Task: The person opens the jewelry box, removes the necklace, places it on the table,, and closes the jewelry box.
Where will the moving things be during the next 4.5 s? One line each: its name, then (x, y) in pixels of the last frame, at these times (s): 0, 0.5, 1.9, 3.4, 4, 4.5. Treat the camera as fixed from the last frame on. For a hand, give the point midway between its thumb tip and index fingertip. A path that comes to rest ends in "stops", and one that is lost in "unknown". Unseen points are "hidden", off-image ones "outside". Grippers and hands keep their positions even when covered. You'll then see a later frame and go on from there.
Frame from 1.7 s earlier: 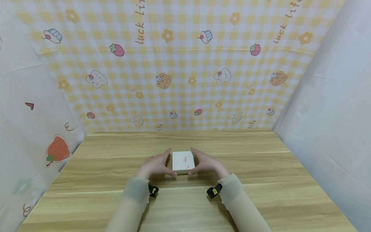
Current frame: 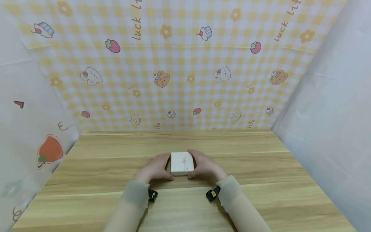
white jewelry box lid with pink flower print: (182, 162) (183, 161) (189, 154) (188, 150) (186, 148) (185, 147)
white jewelry box base with black lining: (182, 174) (183, 174) (188, 166) (188, 164) (186, 161) (185, 160)
left hand: (171, 166) (173, 166) (176, 158) (179, 154) (176, 152) (176, 151)
right hand: (186, 163) (186, 163) (193, 157) (191, 153) (188, 150) (188, 149)

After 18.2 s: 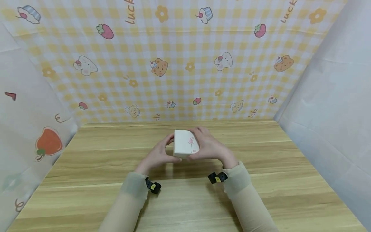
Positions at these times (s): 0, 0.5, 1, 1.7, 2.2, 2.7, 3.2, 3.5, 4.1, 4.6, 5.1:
white jewelry box lid with pink flower print: (187, 142) (186, 143) (187, 142) (187, 142) (187, 142) (187, 141) (188, 140) (189, 139) (189, 138) (191, 137) (195, 136)
white jewelry box base with black lining: (185, 157) (184, 157) (184, 156) (184, 156) (184, 157) (184, 156) (184, 155) (184, 154) (182, 153) (181, 146) (180, 143)
right hand: (186, 145) (185, 144) (185, 144) (185, 144) (185, 144) (185, 144) (186, 143) (186, 142) (187, 141) (189, 140) (193, 139)

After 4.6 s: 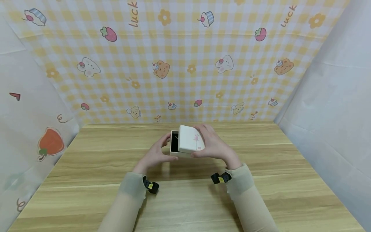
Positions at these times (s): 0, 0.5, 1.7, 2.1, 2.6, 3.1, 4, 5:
white jewelry box lid with pink flower print: (192, 139) (196, 137) (203, 135) (208, 136) (213, 140) (215, 143) (212, 151) (214, 155)
white jewelry box base with black lining: (182, 147) (181, 144) (175, 141) stops
left hand: (175, 146) (171, 145) (165, 143) stops
right hand: (190, 141) (194, 140) (201, 138) (206, 139) (211, 142) (214, 145) (213, 153) (214, 157)

